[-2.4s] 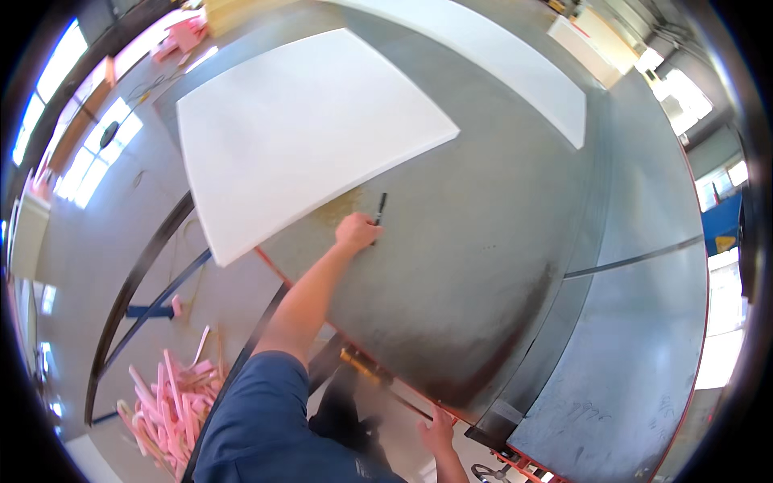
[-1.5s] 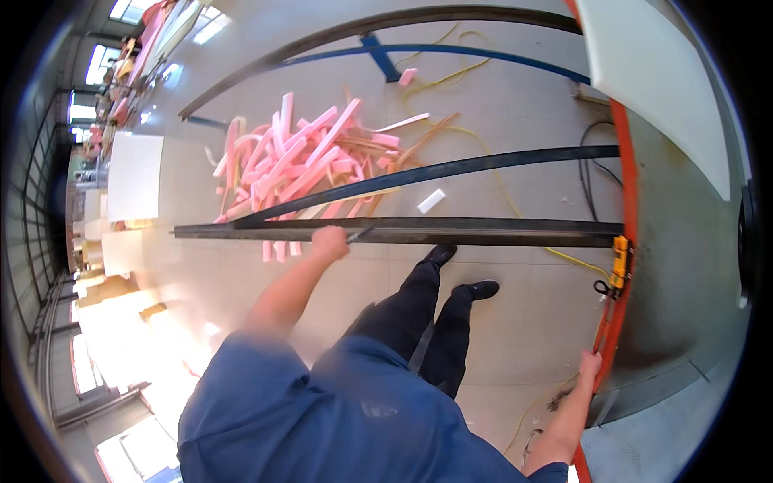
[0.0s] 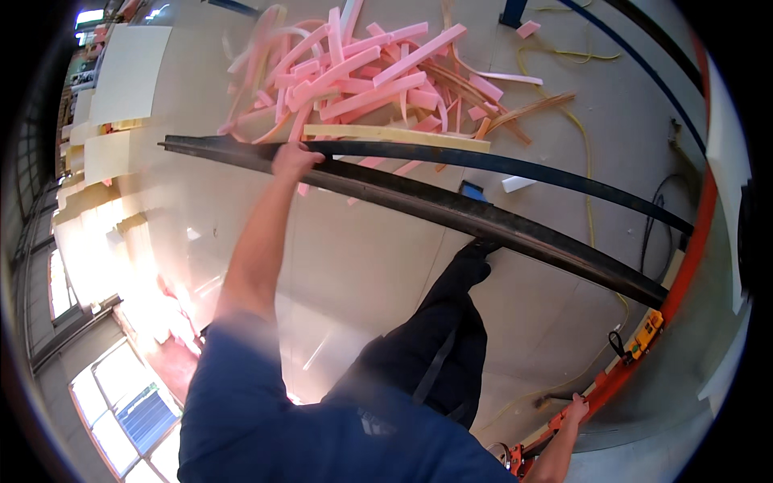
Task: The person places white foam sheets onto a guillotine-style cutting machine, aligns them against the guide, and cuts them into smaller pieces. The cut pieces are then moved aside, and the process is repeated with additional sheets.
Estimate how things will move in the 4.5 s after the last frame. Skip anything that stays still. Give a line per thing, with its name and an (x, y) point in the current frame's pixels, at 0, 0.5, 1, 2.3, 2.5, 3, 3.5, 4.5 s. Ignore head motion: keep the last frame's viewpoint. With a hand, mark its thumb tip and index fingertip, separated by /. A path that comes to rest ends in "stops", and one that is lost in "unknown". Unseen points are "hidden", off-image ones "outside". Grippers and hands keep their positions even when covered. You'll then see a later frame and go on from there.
square white foam sheet: (728, 157) (728, 157) (728, 157) (736, 210) (731, 222) hidden hidden hidden
left hand: (318, 159)/(304, 149) (331, 161)/(316, 137) (562, 73)/(556, 59) (697, 407)/(698, 387) unknown
right hand: (575, 396)/(576, 397) (540, 397)/(542, 401) (525, 378)/(529, 382) unknown

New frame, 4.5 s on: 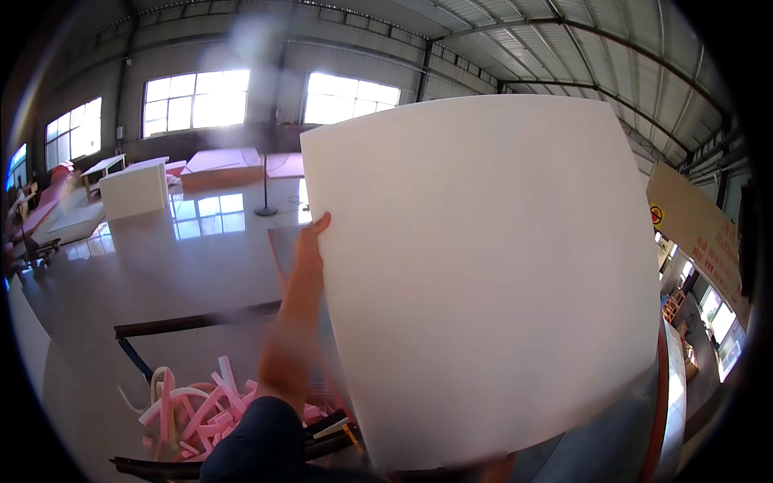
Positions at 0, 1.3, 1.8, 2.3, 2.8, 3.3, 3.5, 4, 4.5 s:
square white foam sheet: (483, 278) (450, 417) (461, 415) (464, 403) (417, 385) (415, 362) (430, 361) (478, 384) (480, 377)
left hand: (326, 213)/(335, 213) (363, 389)/(363, 397) (362, 386)/(364, 392) (384, 366)/(387, 370) (301, 357)/(303, 364) (314, 361)/(324, 364) (344, 375)/(353, 377) (385, 371)/(383, 379) (368, 385)/(357, 390)
right hand: (529, 405)/(527, 395) outside outside (517, 476)/(504, 476) (425, 449)/(420, 446) (477, 445)/(467, 451) (477, 425)/(473, 426) (418, 437)/(411, 439) (493, 445)/(484, 450)

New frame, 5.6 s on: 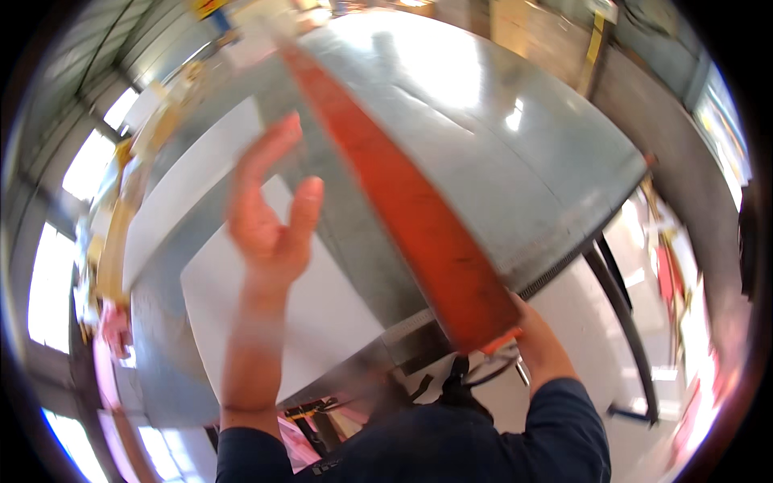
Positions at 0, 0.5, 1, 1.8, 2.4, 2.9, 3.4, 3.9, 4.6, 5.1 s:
square white foam sheet: (287, 312) (287, 312) (287, 312) (287, 312) (287, 312) (287, 312) (287, 312) (287, 312) (247, 299) (382, 214)
grey metal guide fence with red edge: (386, 187) (451, 192) (377, 205) (541, 190) (528, 154) (541, 160) (575, 165) (523, 104) (541, 121) (541, 121)
metal handwheel: (495, 368) (495, 368) (495, 368) (560, 316) (575, 298) (594, 281) (610, 265) stops
left hand: (314, 186)/(290, 140) (476, 187)/(471, 162) (485, 131)/(474, 132) (621, 98)/(598, 99) (619, 66)/(604, 74) unknown
right hand: (482, 297)/(488, 303) (504, 308)/(506, 308) (539, 329)/(539, 335) (554, 306)/(557, 305) (607, 251)/(606, 255) (588, 276)/(600, 261) (594, 272)/(608, 258) (602, 263)/(614, 253) (352, 318)/(363, 315) (525, 233)/(524, 237)

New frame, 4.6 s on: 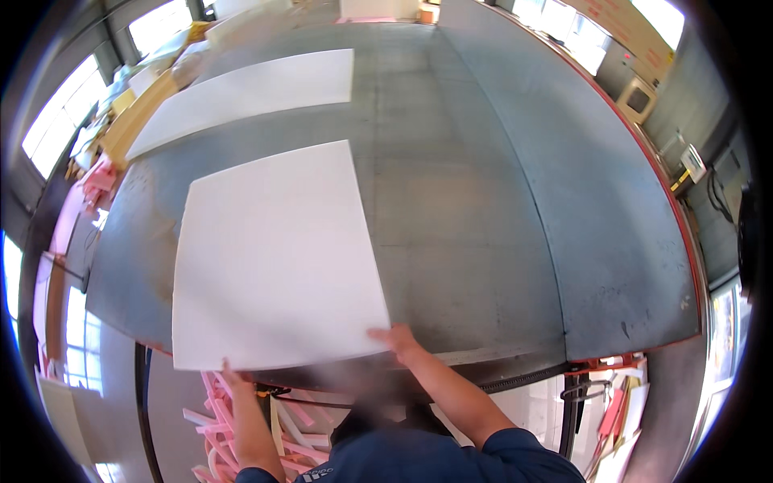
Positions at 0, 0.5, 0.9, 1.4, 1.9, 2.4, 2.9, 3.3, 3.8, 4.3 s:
square white foam sheet: (278, 256) (479, 251) (501, 267) (514, 267) (470, 252) (468, 251) (511, 263) (518, 266) (492, 246) (479, 259)
grey metal guide fence with red edge: (586, 169) (586, 169) (586, 169) (586, 169) (586, 169) (603, 234) (611, 250) (611, 250) (611, 250) (610, 259)
left hand: (222, 357)/(231, 353) (345, 344)/(351, 343) (361, 345)/(363, 342) (368, 341)/(375, 340) (336, 312)/(322, 308) (331, 313)/(313, 302) (333, 308)/(321, 299) (343, 311)/(335, 299) (351, 308)/(345, 304) (337, 305)/(335, 300)
right hand: (371, 329)/(378, 329) (545, 332)/(541, 334) (510, 323)/(506, 329) (514, 330)/(511, 338) (595, 391)/(591, 404) (610, 381)/(607, 394) (508, 329)/(498, 346) (518, 333)/(508, 344) (532, 337)/(526, 349) (599, 388)/(600, 401)

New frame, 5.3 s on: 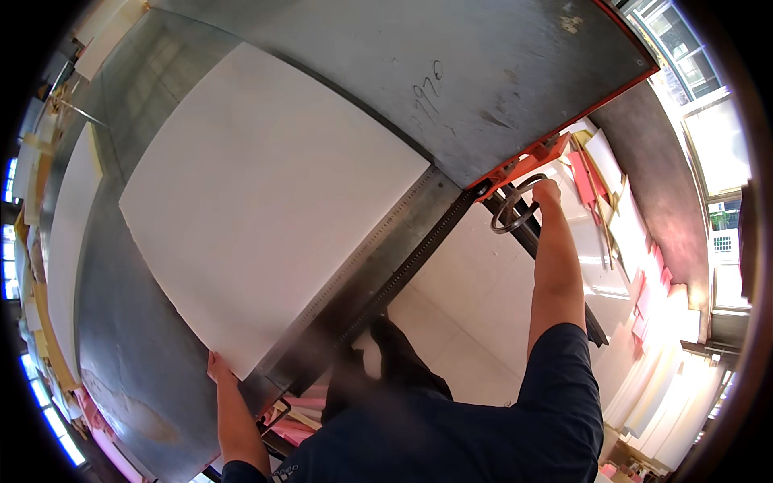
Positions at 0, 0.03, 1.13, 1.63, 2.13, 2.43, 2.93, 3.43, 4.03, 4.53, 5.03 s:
square white foam sheet: (260, 199) (260, 199) (238, 194) (229, 211) (251, 207) (249, 202) (249, 196) (258, 204) (257, 205) (246, 195) (252, 188)
grey metal guide fence with red edge: (399, 54) (399, 54) (371, 20) stops
left hand: (215, 351)/(213, 348) (215, 351)/(213, 348) (238, 333)/(235, 331) (244, 327)/(241, 321) (239, 332)/(238, 326) (236, 339)/(231, 331) (228, 343)/(225, 335) (226, 343)/(223, 334) (226, 343)/(223, 334) (232, 352)/(230, 342) (254, 343)/(251, 338)
right hand: (538, 187)/(537, 191) (538, 186)/(536, 191) (389, 202)/(393, 219) (378, 211)/(383, 227) (375, 221)/(378, 237) (362, 236)/(365, 249) (358, 242)/(358, 252) (350, 246)/(351, 254) (353, 245)/(353, 255) (352, 253)/(356, 269) (369, 295)/(377, 301)

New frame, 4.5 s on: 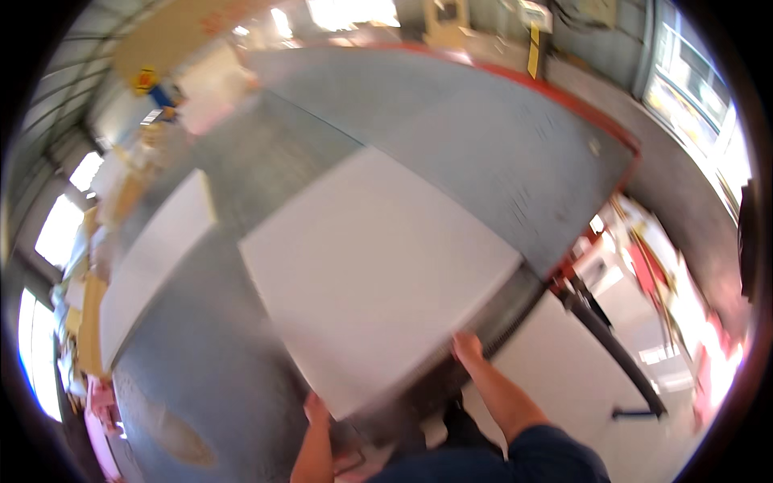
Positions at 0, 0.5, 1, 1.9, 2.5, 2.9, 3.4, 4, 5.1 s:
grey metal guide fence with red edge: (477, 139) (477, 139) (477, 139) (495, 164) (479, 167) (480, 168) (480, 166) (499, 182) (500, 186)
metal handwheel: (589, 275) (589, 275) (589, 275) (586, 283) (583, 283) (583, 284) (583, 284) (580, 286) (573, 303)
left hand: (317, 402)/(318, 393) (339, 401)/(337, 397) (343, 405)/(341, 400) (325, 414)/(326, 407) (323, 413)/(323, 408) (328, 417)/(326, 409) (325, 417)/(325, 410) (311, 418)/(304, 418) (333, 402)/(318, 398)
right hand: (448, 337)/(449, 350) (457, 373)/(463, 379) (456, 359)/(464, 364) (588, 287)/(595, 293) (590, 278)/(590, 290) (590, 279)/(590, 291) (590, 276)/(591, 289) (583, 287)/(584, 298) (589, 282)/(589, 286)

